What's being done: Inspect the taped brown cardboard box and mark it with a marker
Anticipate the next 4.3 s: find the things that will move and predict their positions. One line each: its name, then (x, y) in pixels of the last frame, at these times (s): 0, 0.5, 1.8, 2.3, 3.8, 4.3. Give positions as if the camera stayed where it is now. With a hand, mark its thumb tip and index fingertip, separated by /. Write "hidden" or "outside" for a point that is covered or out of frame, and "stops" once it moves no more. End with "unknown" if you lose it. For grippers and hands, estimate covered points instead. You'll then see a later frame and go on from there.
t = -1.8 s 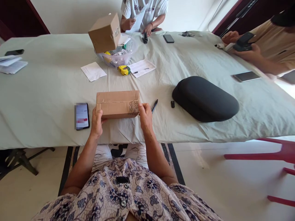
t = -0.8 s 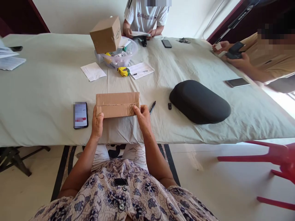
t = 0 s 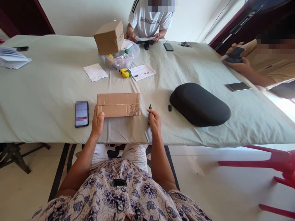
black marker pen: (150, 115) (152, 120) (151, 108) stops
smartphone with lit screen: (82, 114) (82, 114) (82, 114) (82, 114) (80, 113) (129, 110)
left hand: (102, 112)/(99, 104) (102, 112)/(99, 104) (103, 103)/(101, 99) (91, 104)/(89, 101) (73, 115)/(70, 116) (119, 109)/(115, 112)
right hand: (151, 114)/(146, 111) (144, 118)/(143, 116) (144, 110)/(149, 104) (141, 112)/(146, 106) (133, 119)/(129, 119) (135, 135)/(133, 119)

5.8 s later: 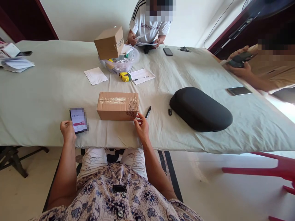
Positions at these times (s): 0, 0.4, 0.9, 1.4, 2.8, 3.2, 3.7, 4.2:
left hand: (71, 122)/(69, 121) (75, 119)/(74, 118) (102, 106)/(101, 103) (111, 117)/(99, 110) (110, 118)/(101, 117) (107, 115)/(96, 108) (119, 125)/(118, 115) (117, 125)/(117, 115)
right hand: (134, 119)/(137, 113) (132, 120)/(133, 115) (137, 113)/(140, 107) (129, 120)/(140, 109) (132, 121)/(139, 118) (130, 124)/(133, 119) (118, 128)/(117, 125) (136, 121)/(143, 115)

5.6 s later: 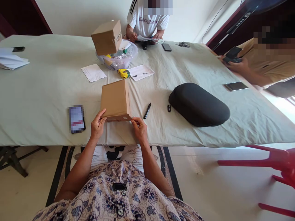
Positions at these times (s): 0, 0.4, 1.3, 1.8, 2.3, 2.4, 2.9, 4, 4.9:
taped brown cardboard box: (116, 101) (121, 100) (119, 99) (121, 102) (123, 99) (123, 98) (123, 97) (118, 102) (118, 100)
left hand: (106, 117)/(105, 110) (107, 118)/(106, 110) (109, 112)/(109, 108) (116, 119)/(100, 106) (116, 114)/(101, 100) (117, 112)/(106, 99) (110, 106)/(113, 101) (101, 102)/(103, 101) (127, 118)/(116, 101)
right hand: (132, 120)/(131, 120) (136, 117)/(136, 117) (126, 120)/(125, 118) (120, 123)/(118, 125) (120, 116)/(119, 114) (118, 112)/(120, 107) (125, 100)/(129, 100) (133, 119)/(133, 120) (125, 123)/(125, 125)

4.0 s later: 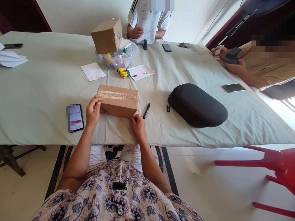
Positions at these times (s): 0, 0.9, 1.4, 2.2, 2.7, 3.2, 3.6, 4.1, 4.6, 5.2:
left hand: (100, 101)/(102, 100) (126, 117)/(116, 101) (118, 115)/(113, 101) (117, 115)/(113, 101) (116, 118)/(111, 102) (113, 120)/(109, 109) (113, 119)/(112, 116) (117, 120)/(107, 113) (110, 117)/(102, 114) (112, 117)/(106, 111)
right hand: (132, 118)/(132, 119) (124, 123)/(124, 124) (119, 121)/(118, 121) (132, 106)/(131, 104) (131, 112)/(130, 113) (130, 115)/(128, 115) (126, 117)/(128, 116) (120, 117)/(129, 118) (124, 118)/(125, 120) (113, 122)/(114, 122)

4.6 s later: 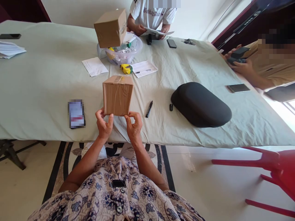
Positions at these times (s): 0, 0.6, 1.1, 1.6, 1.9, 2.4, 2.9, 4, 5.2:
taped brown cardboard box: (118, 96) (119, 98) (121, 100) (121, 102) (121, 102) (121, 101) (121, 101) (123, 103) (118, 100)
left hand: (112, 114)/(104, 110) (114, 115)/(108, 108) (108, 113)/(109, 114) (102, 108)/(105, 115) (101, 108)/(103, 104) (106, 110)/(102, 101) (106, 115)/(104, 107) (105, 116)/(103, 112) (123, 115)/(109, 99)
right hand: (127, 115)/(127, 117) (115, 119)/(115, 120) (118, 115)/(121, 113) (141, 108)/(139, 106) (142, 107)/(139, 107) (141, 109)/(141, 106) (139, 112)/(137, 111) (140, 119)/(140, 119) (123, 125)/(121, 124)

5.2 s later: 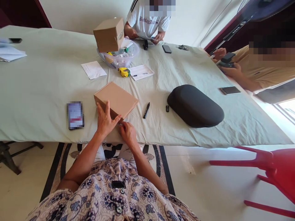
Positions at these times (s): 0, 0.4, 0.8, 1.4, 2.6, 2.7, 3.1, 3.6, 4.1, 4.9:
taped brown cardboard box: (116, 102) (117, 99) (118, 98) (120, 99) (127, 99) (128, 99) (127, 99) (125, 98) stops
left hand: (121, 115)/(107, 101) (120, 115)/(114, 104) (118, 114)/(116, 106) (109, 110)/(107, 103) (133, 113)/(135, 105) (132, 112)/(134, 105) (120, 110)/(121, 104) (116, 110)/(116, 102) (116, 112)/(116, 102) (107, 114)/(107, 102)
right hand: (121, 126)/(119, 125) (123, 121)/(121, 118) (124, 111)/(131, 104) (134, 110)/(133, 109) (137, 111)/(137, 108) (137, 111)/(137, 108) (136, 110)/(136, 107) (136, 109)/(134, 102) (118, 108)/(122, 104) (120, 106)/(123, 101)

